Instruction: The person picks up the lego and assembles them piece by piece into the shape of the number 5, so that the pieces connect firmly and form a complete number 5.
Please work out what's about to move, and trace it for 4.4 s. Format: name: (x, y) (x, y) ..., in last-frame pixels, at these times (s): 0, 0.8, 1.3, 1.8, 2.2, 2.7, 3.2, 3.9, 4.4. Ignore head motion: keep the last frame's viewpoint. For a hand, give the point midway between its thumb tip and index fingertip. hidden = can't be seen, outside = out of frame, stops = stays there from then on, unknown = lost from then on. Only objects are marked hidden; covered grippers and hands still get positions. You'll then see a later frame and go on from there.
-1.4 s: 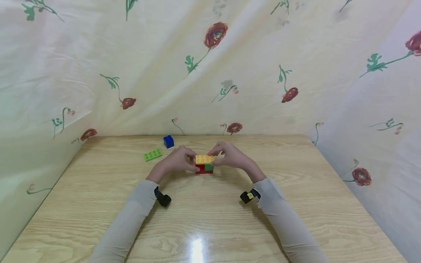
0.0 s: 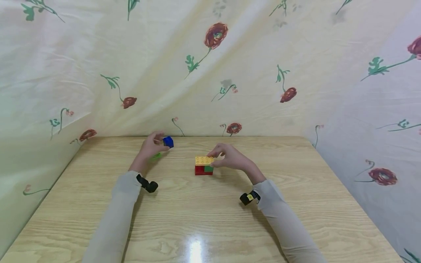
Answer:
blue square lego brick: (168, 142) (169, 141) (169, 141) (169, 141) (169, 141) (170, 141) (180, 138) (195, 141) (197, 144)
left hand: (173, 141) (173, 144) (174, 144) (174, 145) (174, 145) (175, 144) (184, 142) (198, 145) (200, 148)

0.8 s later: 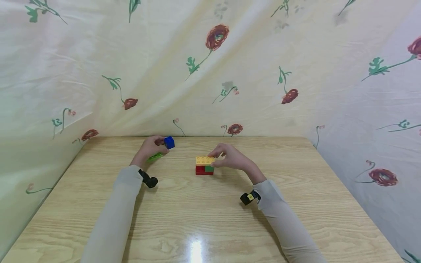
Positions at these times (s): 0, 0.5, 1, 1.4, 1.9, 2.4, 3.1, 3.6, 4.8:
blue square lego brick: (170, 142) (169, 143) (169, 143) (169, 142) (170, 142) (180, 140) (194, 142) (197, 146) (200, 151)
left hand: (174, 145) (175, 145) (175, 146) (174, 146) (175, 146) (184, 143) (198, 147) (200, 149) (204, 156)

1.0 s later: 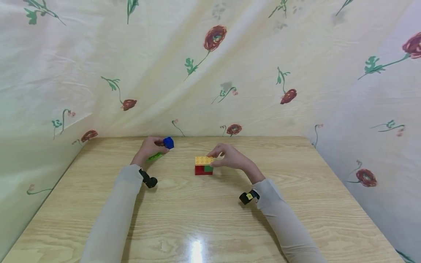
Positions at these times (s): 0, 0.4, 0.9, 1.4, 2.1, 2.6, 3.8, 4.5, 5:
blue square lego brick: (168, 143) (168, 143) (169, 143) (179, 140) (192, 143) (195, 146) (199, 152) (201, 154) (201, 154)
left hand: (174, 146) (173, 146) (175, 146) (183, 144) (197, 147) (199, 150) (203, 156) (205, 159) (206, 158)

